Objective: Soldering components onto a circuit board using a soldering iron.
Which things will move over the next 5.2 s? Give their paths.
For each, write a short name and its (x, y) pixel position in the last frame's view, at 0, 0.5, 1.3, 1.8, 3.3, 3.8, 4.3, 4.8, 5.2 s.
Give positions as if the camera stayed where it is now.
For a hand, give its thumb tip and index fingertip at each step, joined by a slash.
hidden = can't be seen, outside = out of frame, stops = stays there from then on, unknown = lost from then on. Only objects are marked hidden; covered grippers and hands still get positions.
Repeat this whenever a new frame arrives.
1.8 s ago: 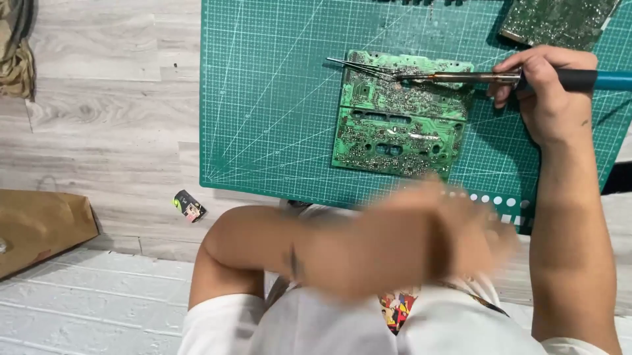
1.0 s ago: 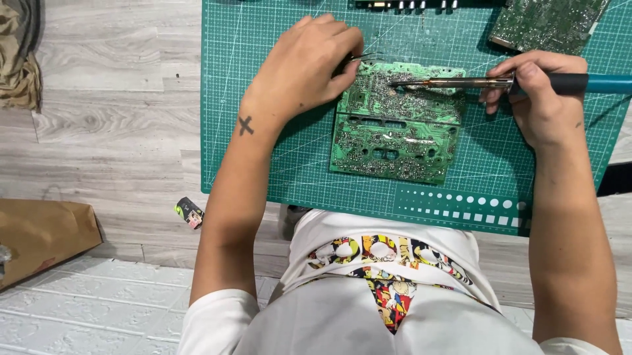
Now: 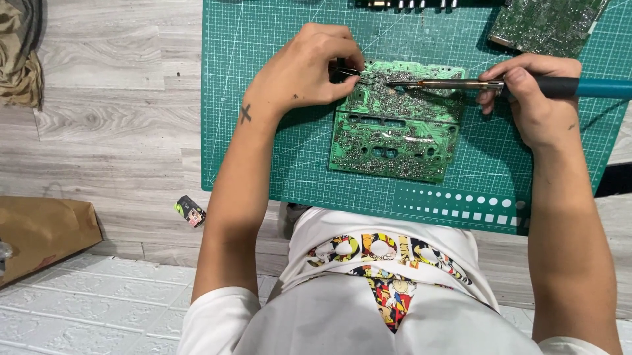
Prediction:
soldering iron with teal and black handle: (492, 85) (491, 85) (490, 85) (494, 83) (497, 82) (497, 82) (503, 77) (511, 62) (512, 62)
curved metal tweezers: (353, 72) (352, 74) (352, 72) (352, 71) (356, 70) (360, 67) (366, 47) (372, 38) (372, 34)
left hand: (353, 73)/(356, 73) (354, 74)/(358, 76) (355, 74)/(359, 74) (355, 74)/(359, 74) (355, 66)/(357, 73) (354, 64)/(355, 70) (374, 51)/(375, 51) (380, 40)/(381, 35) (380, 36)/(381, 31)
right hand: (505, 70)/(483, 76) (504, 69)/(483, 75) (505, 68)/(483, 76) (508, 65)/(487, 73) (513, 65)/(487, 74) (511, 65)/(487, 74) (520, 60)/(494, 70) (537, 44)/(508, 52) (533, 48)/(506, 54)

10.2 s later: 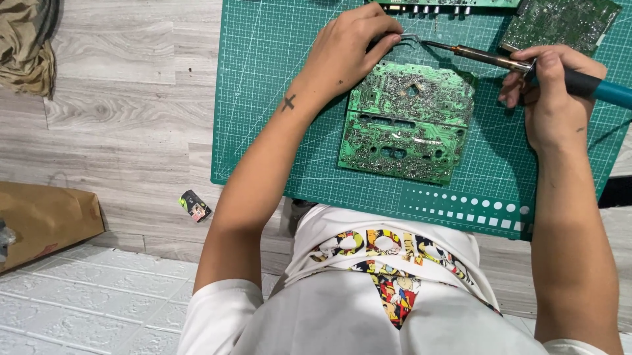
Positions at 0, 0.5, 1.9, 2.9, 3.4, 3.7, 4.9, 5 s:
soldering iron with teal and black handle: (519, 66) (522, 70) (531, 83) (539, 85) (539, 84) (533, 82) (604, 111) (601, 115)
curved metal tweezers: (392, 35) (390, 37) (392, 67) (393, 67) (394, 69) (394, 70) (387, 72) (395, 79)
left hand: (399, 36)/(398, 33) (397, 36)/(395, 32) (397, 68)/(397, 65) (399, 70)/(399, 65) (400, 73)/(400, 68) (399, 73)/(399, 67) (394, 74)/(394, 71) (399, 80)/(399, 75)
right hand: (538, 54)/(513, 59) (539, 55)/(515, 62) (545, 63)/(525, 77) (553, 63)/(532, 77) (552, 64)/(531, 78) (548, 62)/(526, 75) (629, 95)/(596, 97) (623, 105)/(586, 108)

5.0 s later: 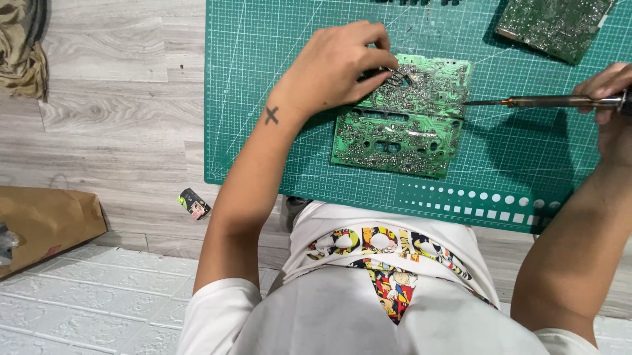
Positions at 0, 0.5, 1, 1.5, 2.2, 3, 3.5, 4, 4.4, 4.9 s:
soldering iron with teal and black handle: (605, 101) (564, 98) (543, 95) (546, 85) (543, 84) (488, 67) (481, 62) (562, 85) (530, 69) (549, 81)
curved metal tweezers: (386, 70) (390, 81) (385, 83) (382, 83) (381, 82) (369, 87) (367, 87) (362, 84) (359, 81) (355, 73)
light green circuit board with slots: (401, 114) (401, 114) (395, 115) (394, 116) (394, 116) (401, 104) (403, 103) (409, 104) (408, 89) (404, 89)
left hand: (390, 71)/(390, 66) (392, 77)/(379, 78) (388, 79)/(377, 85) (383, 83)/(383, 79) (383, 82)/(381, 81) (366, 83)/(364, 87) (363, 85)/(361, 89) (363, 84)/(361, 88) (359, 83)/(357, 87) (355, 74)/(355, 75)
right hand: (629, 89)/(590, 93) (597, 70)/(568, 88) (562, 66)/(540, 91) (560, 56)/(538, 77) (561, 46)/(538, 72) (467, 62)/(468, 62) (456, 68)/(462, 63) (591, 58)/(563, 74) (552, 45)/(530, 61) (577, 54)/(546, 72)

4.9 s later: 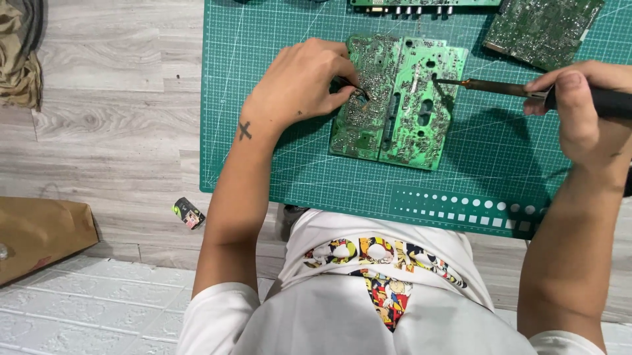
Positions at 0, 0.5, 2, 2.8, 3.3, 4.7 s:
soldering iron with teal and black handle: (534, 93) (550, 90) (489, 100) (489, 99) (498, 92) (496, 105)
curved metal tweezers: (350, 85) (349, 70) (363, 81) (348, 65) (346, 54) (363, 88)
left hand: (350, 86)/(350, 87) (353, 75)/(355, 73) (368, 85)/(364, 79) (353, 68)/(347, 68) (349, 58)/(345, 54) (368, 92)/(368, 92)
right hand: (560, 69)/(531, 84) (580, 61)/(548, 80) (502, 86)/(484, 92) (501, 86)/(482, 90) (518, 78)/(494, 84) (507, 87)/(489, 97)

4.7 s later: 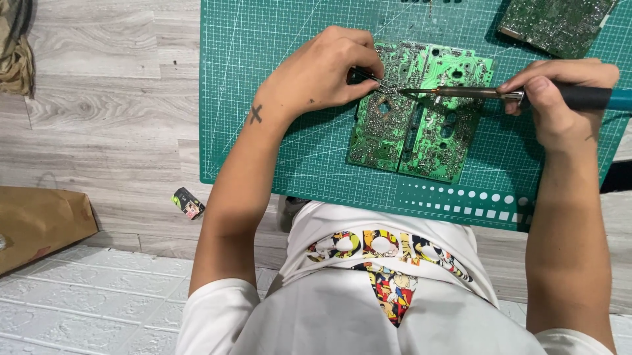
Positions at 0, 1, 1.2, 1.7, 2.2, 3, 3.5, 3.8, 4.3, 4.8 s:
soldering iron with teal and black handle: (510, 95) (511, 93) (509, 93) (540, 82) (549, 73) (580, 102) (540, 91) stops
curved metal tweezers: (370, 76) (368, 75) (366, 72) (359, 92) (362, 79) (374, 72) (373, 77) (373, 80) (373, 77) (379, 58)
light green circuit board with slots: (420, 111) (420, 111) (420, 111) (420, 111) (415, 103) (391, 106) (392, 118) (392, 118) (391, 115) (394, 108)
left hand: (375, 80)/(375, 80) (375, 80)/(373, 78) (372, 77)/(370, 73) (369, 100)/(365, 99) (362, 83)/(356, 89) (379, 73)/(371, 67) (375, 78)/(369, 76) (376, 82)/(372, 81) (378, 81)/(373, 80) (380, 63)/(374, 56)
right hand: (523, 76)/(503, 86) (523, 75)/(504, 83) (523, 74)/(503, 82) (562, 67)/(536, 76) (577, 54)/(549, 65) (611, 73)/(576, 93) (568, 66)/(535, 83) (569, 60)/(531, 80) (570, 61)/(529, 77) (568, 59)/(532, 75)

